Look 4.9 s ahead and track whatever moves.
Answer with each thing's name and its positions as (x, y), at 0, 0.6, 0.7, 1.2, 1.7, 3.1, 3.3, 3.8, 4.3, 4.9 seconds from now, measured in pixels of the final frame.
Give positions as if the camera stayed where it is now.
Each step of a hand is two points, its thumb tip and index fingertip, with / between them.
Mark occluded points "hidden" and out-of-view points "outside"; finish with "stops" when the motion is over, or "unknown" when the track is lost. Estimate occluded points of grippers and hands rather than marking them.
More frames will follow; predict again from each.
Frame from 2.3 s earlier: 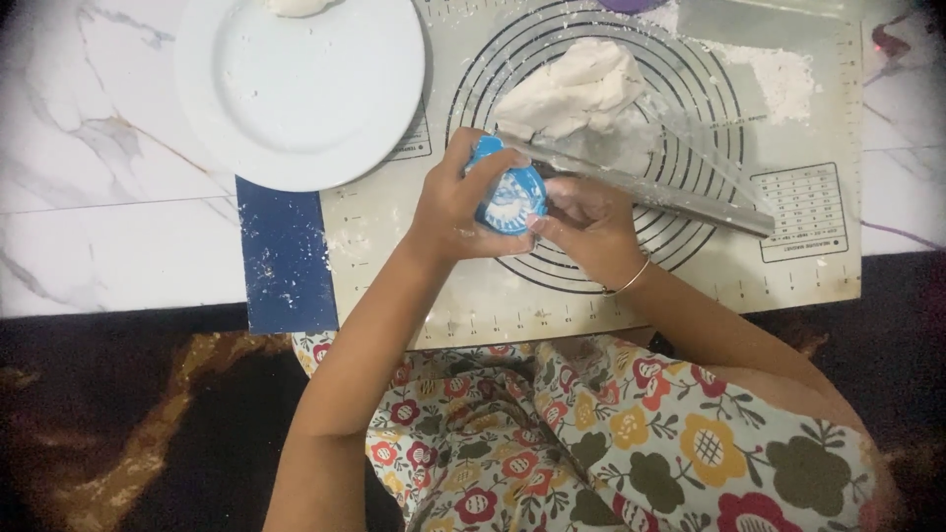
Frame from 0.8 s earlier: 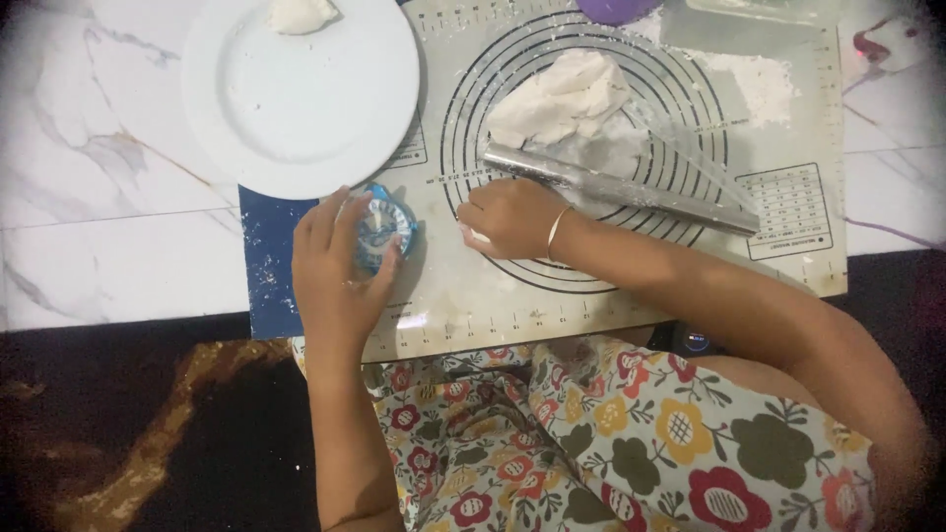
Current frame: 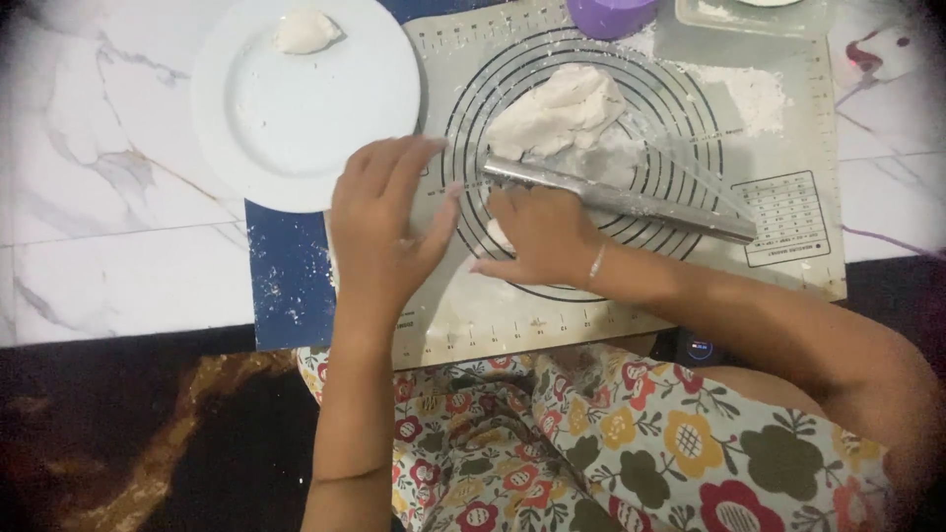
steel rolling pin: (621, 201) (621, 201) (621, 201) (621, 201) (621, 201) (621, 201) (621, 201) (621, 201) (621, 201) (647, 130)
small piece of white dough: (500, 236) (526, 228) (526, 228) (526, 228) (526, 228) (526, 228) (526, 228) (524, 234) (535, 235) (550, 250)
large lump of white dough: (557, 112) (574, 88) (575, 87) (572, 115) (572, 115) (547, 112) stops
clear plastic sheet: (650, 168) (650, 168) (650, 168) (650, 168) (650, 168) (650, 168) (650, 168) (650, 168) (650, 168) (620, 166)
left hand: (458, 182)/(443, 141) (571, 97)/(556, 85) (572, 90)/(557, 86) (569, 68)/(559, 71) (561, 59)/(557, 67) (535, 66)/(520, 43) (496, 104)/(490, 77) (516, 257)/(518, 205) (568, 267)/(519, 192) (560, 270)/(569, 210)
right hand: (471, 259)/(501, 206) (590, 79)/(589, 73) (588, 80)/(585, 73) (585, 79)/(584, 74) (587, 64)/(583, 69) (598, 24)/(617, 78) (553, 119)/(573, 155) (563, 204)/(582, 229) (569, 197)/(595, 207) (668, 173)/(669, 144)

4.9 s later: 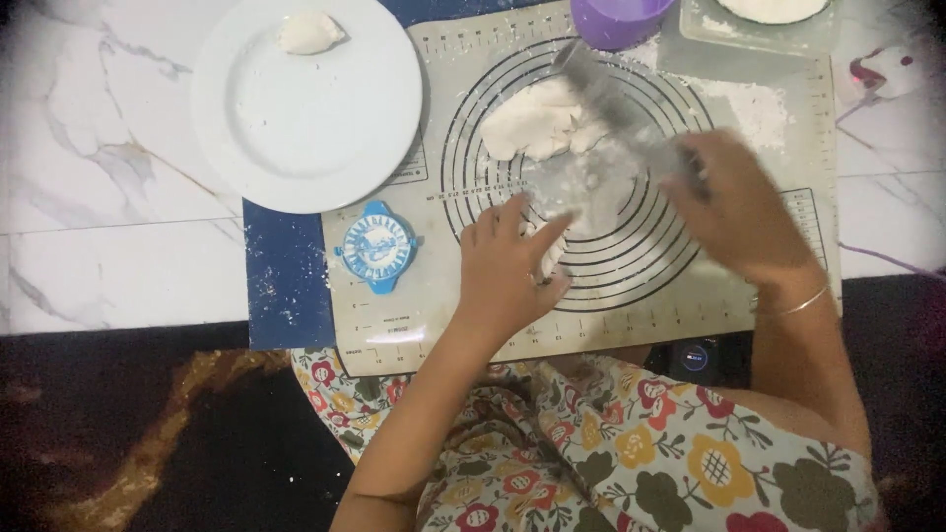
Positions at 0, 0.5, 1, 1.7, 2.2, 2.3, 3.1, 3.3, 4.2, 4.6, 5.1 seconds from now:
steel rolling pin: (650, 136) (677, 98) (667, 93) (668, 93) (677, 84) stops
left hand: (557, 272)/(569, 212) (563, 226)/(552, 208) (557, 229)/(557, 204) (557, 224)/(551, 211) (559, 226)/(553, 211) (559, 226)/(553, 211) (565, 227)/(557, 210) (564, 227)/(555, 211) (561, 227)/(554, 208) (570, 234)/(561, 214) (570, 234)/(561, 212)
right hand: (669, 179)/(671, 149) (665, 107)/(672, 71) (633, 105)/(619, 87) (670, 116)/(664, 107) (656, 134)/(649, 110) (654, 138)/(646, 97) (664, 117)/(649, 105) (662, 130)/(646, 95) (645, 124)/(645, 125) (645, 179)/(633, 172) (648, 159)/(646, 112)

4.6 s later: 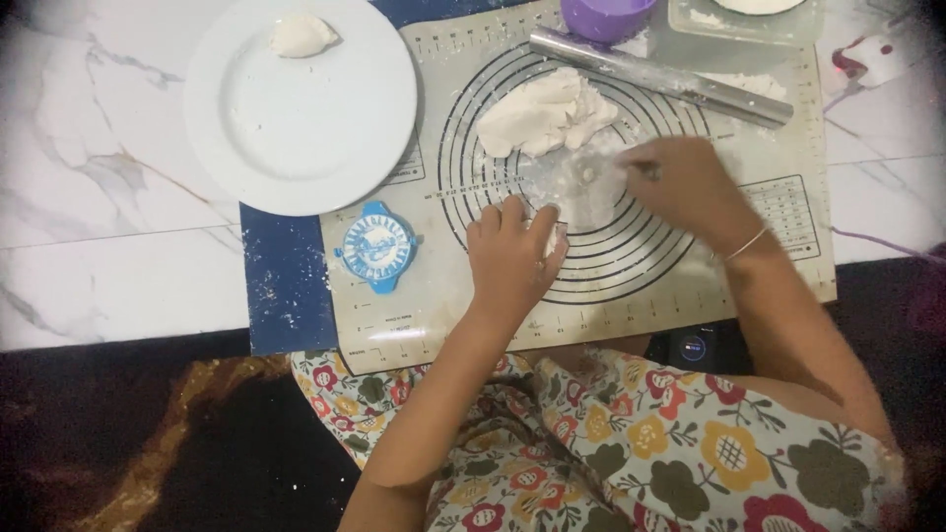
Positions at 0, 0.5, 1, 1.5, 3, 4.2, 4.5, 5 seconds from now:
small piece of white dough: (553, 241) (554, 238) (550, 240) (529, 246) (502, 236) (538, 217) (561, 232) (534, 244)
left hand: (561, 228)/(552, 208) (561, 228)/(552, 206) (566, 231)/(550, 201) (550, 268)/(519, 197) (479, 285)/(461, 210) (470, 285)/(456, 216) (470, 285)/(452, 219) (481, 281)/(462, 217)
right hand: (633, 171)/(621, 166) (635, 152)/(632, 106) (591, 200)/(592, 147) (593, 233)/(607, 161) (476, 238)/(508, 223) (554, 216)/(567, 212) (560, 261)/(562, 204) (510, 250)/(543, 230)

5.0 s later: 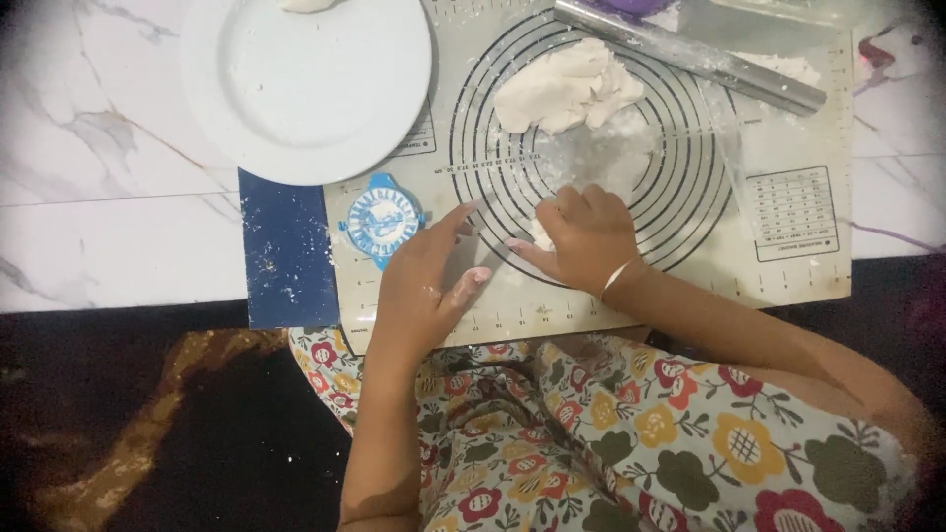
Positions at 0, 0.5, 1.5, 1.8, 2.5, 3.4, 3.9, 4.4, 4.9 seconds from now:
small piece of white dough: (544, 235) (529, 220) (536, 190) (538, 195) (529, 225) (568, 148) (570, 202) (566, 192) (575, 150)
left hand: (491, 268)/(474, 203) (491, 269)/(474, 204) (486, 265)/(471, 207) (487, 267)/(471, 208) (491, 268)/(477, 206) (483, 271)/(472, 212) (482, 262)/(476, 204) (505, 256)/(497, 198) (467, 150)/(521, 133)
right hand: (519, 240)/(553, 221) (508, 210)/(542, 206) (555, 196)/(555, 174) (526, 235)/(526, 162) (509, 217)/(526, 205) (539, 147)/(550, 152) (553, 171)/(558, 198) (548, 182)/(535, 200) (577, 109)/(570, 134)

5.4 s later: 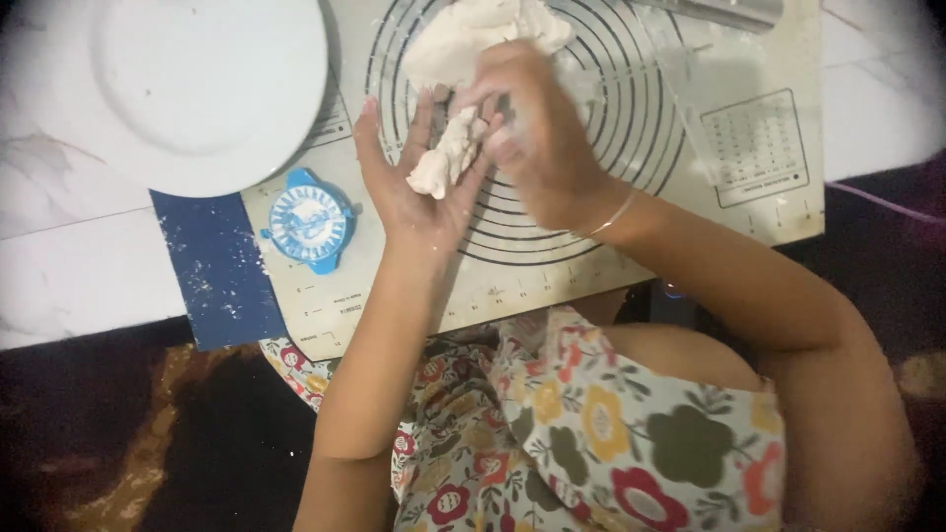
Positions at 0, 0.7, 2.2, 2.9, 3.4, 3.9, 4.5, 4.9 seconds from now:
small piece of white dough: (446, 154) (384, 163) (479, 141) (511, 173) (508, 171) (409, 79) (413, 163) (412, 181)
left hand: (364, 112)/(435, 85) (301, 140)/(350, 91) (348, 187)/(348, 96) (342, 159)/(403, 109) (357, 135)/(410, 115) (364, 140)/(377, 71) (345, 116)/(415, 113) (358, 120)/(408, 154)
right hand: (490, 133)/(465, 102) (502, 242)/(535, 142) (480, 113)/(470, 86) (515, 90)/(500, 147) (477, 96)/(504, 152) (415, 72)/(392, 47) (407, 87)/(397, 5) (432, 95)/(426, 43)

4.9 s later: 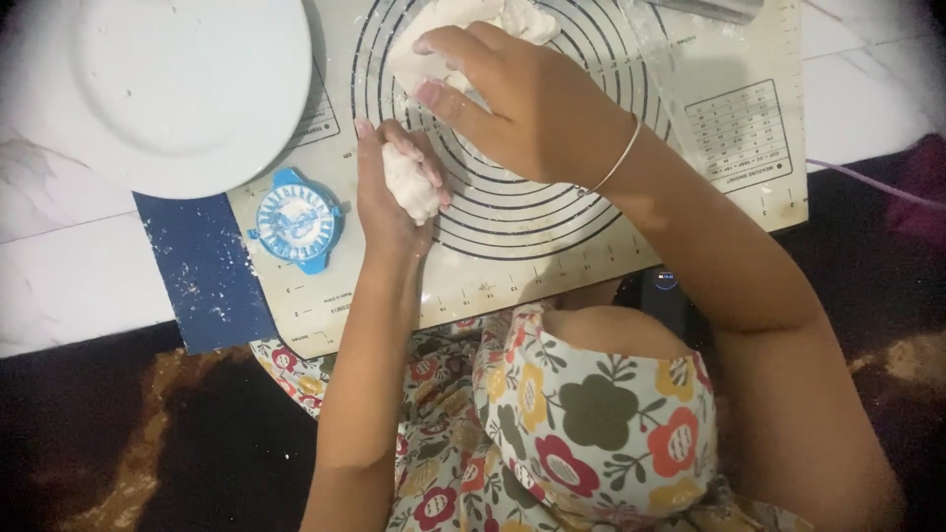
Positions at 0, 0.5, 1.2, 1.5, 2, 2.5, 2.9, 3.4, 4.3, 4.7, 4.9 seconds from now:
small piece of white dough: (411, 183) (411, 184) (293, 180) (361, 137) (414, 166) (434, 172) (477, 175) (480, 159) (505, 155) stops
left hand: (356, 122)/(406, 156) (368, 130)/(403, 159) (192, 141)/(279, 162) (273, 89)/(366, 96) (335, 104)/(423, 141) (372, 106)/(435, 150) (485, 171)/(476, 161) (341, 189)/(397, 108) (332, 168)/(416, 120) (331, 164)/(413, 122) (333, 158)/(417, 117)
right hand: (431, 97)/(425, 44) (474, 84)/(450, 88) (472, 337)/(434, 250) (487, 260)/(494, 151) (503, 106)/(467, 104) (504, 84)/(461, 89) (491, 142)/(480, 180) (478, 143)/(460, 141) (489, 149)/(487, 143) (518, 125)/(463, 108) (514, 105)/(489, 127)

